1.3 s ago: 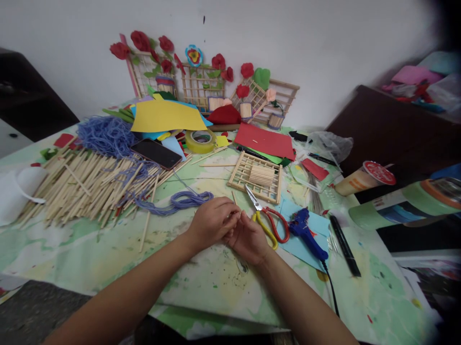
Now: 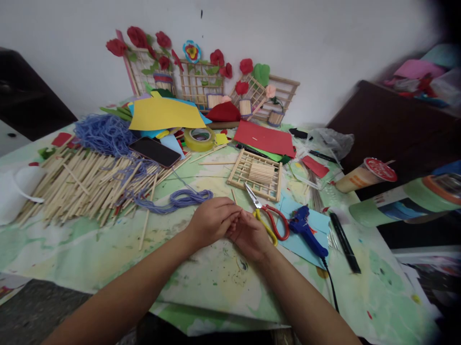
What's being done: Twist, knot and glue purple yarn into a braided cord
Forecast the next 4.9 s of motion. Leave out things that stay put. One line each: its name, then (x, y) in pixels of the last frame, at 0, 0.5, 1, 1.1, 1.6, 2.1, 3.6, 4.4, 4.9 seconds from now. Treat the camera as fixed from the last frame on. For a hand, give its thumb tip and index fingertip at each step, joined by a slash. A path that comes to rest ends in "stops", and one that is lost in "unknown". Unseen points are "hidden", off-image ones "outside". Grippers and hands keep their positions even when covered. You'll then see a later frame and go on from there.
black smartphone: (154, 151) (154, 151) (154, 151) (154, 151) (154, 151) (154, 151) (154, 151) (151, 134) (204, 165)
short purple yarn cord: hidden hidden (217, 215) (219, 219) (227, 211) (224, 208) hidden hidden hidden
left hand: (237, 212)/(242, 212) (231, 205)/(234, 206) (233, 199)/(236, 199) (236, 203)/(239, 202) (240, 210)/(241, 217) (237, 208)/(243, 208) (233, 205)/(235, 202) (223, 182)/(228, 183) (197, 167)/(211, 166)
right hand: (241, 211)/(237, 219) (237, 214)/(238, 223) (249, 203)/(249, 196) (244, 206)/(247, 195) (242, 208)/(239, 205) (262, 198)/(258, 202) (195, 167)/(203, 178) (156, 154)/(172, 138) (205, 188)/(216, 162)

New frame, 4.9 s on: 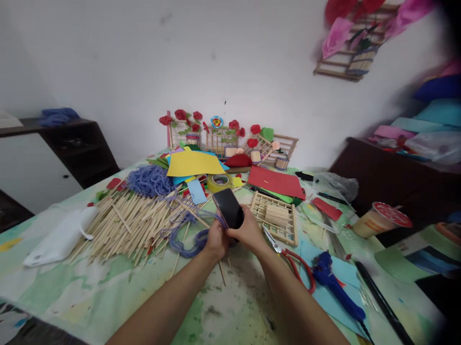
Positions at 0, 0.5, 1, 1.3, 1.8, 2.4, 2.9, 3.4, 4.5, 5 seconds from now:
black smartphone: (228, 208) (231, 216) (236, 216) (234, 220) (238, 225) stops
left hand: (223, 210)/(234, 208) (213, 203)/(232, 205) (219, 206)/(238, 207) (223, 211)/(240, 211) (227, 214)/(248, 218) stops
right hand: (228, 230)/(237, 205) (238, 213)/(234, 212) (237, 221)/(239, 214) (236, 228)/(243, 220) (259, 233)/(261, 226) (258, 252)/(258, 239) (247, 260)/(247, 244) (245, 262)/(244, 248) (247, 259)/(246, 247) (252, 257)/(250, 250)

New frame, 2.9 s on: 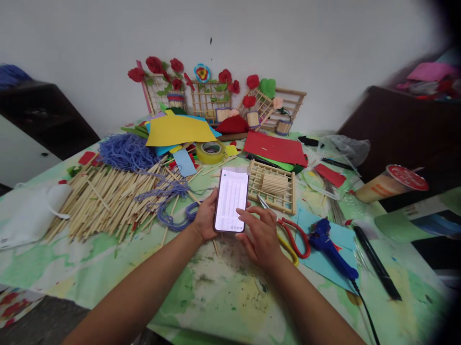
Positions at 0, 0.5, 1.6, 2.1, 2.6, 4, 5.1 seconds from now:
right hand: (238, 233)/(238, 217) (236, 235)/(235, 221) (239, 231)/(237, 220) (244, 230)/(241, 223) (248, 230)/(247, 232) (249, 229)/(247, 234) (255, 226)/(248, 228)

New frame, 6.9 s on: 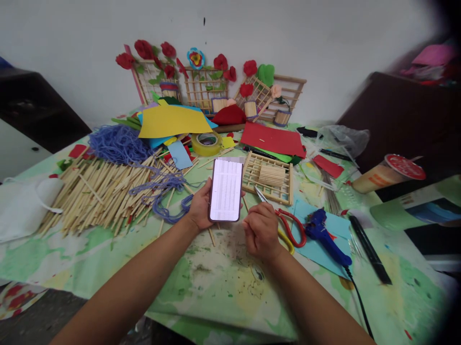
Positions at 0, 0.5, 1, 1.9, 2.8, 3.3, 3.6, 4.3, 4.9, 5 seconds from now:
right hand: (245, 222)/(247, 230) (239, 221)/(245, 231) (242, 217)/(241, 222) (243, 221)/(244, 227) (242, 221)/(244, 227) (241, 219)/(241, 223) (242, 219)/(241, 223) (241, 221)/(245, 232) (244, 217)/(241, 221) (243, 218)/(241, 222)

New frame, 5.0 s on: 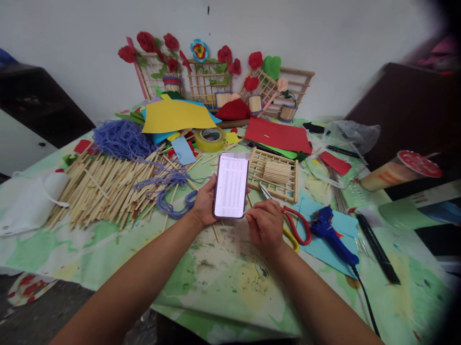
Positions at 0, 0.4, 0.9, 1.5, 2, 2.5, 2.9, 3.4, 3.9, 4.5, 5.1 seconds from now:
black smartphone: (231, 186) (231, 186) (231, 186) (232, 186) (226, 179) (229, 179) (229, 172) (149, 120) (150, 130) (156, 134) (156, 134)
left hand: (216, 174)/(243, 178) (216, 174)/(243, 177) (215, 174)/(242, 177) (218, 174)/(244, 177) (208, 168)/(234, 167) (213, 170)/(233, 174) (210, 167)/(227, 171) unknown
right hand: (248, 214)/(246, 218) (247, 218)/(249, 225) (247, 219)/(253, 232) (243, 218)/(252, 192) (224, 216)/(240, 191) (209, 205)/(223, 177) (221, 192)/(229, 181) (141, 134)/(161, 111) (148, 138)/(163, 131) (285, 223)/(285, 215) (282, 223)/(290, 209)

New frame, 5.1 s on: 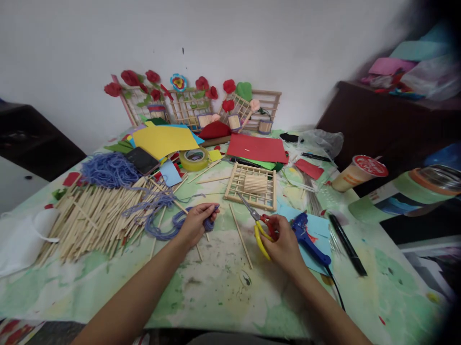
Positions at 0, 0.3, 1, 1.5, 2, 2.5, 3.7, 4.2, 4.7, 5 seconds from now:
scissors with red and yellow handles: (259, 224) (261, 227) (251, 229) (253, 235) (257, 234) (254, 238) (257, 236) (247, 237) (244, 241) (243, 241)
short purple yarn cord: (208, 223) (209, 225) (228, 241) (228, 247) (240, 239) (230, 239) (232, 242) (217, 227) stops
left hand: (218, 206)/(218, 205) (220, 211)/(219, 208) (237, 233)/(234, 231) (240, 237)/(237, 236) (240, 242)/(244, 240) (240, 241)/(239, 245) (244, 242)/(243, 250) (229, 225)/(228, 225) stops
right hand: (259, 233)/(266, 219) (251, 234)/(259, 218) (238, 237)/(249, 219) (239, 241)/(250, 223) (242, 241)/(254, 222) (240, 244)/(252, 225) (242, 242)/(254, 226) (241, 246)/(249, 222) (238, 250)/(243, 226) (237, 251)/(242, 227)

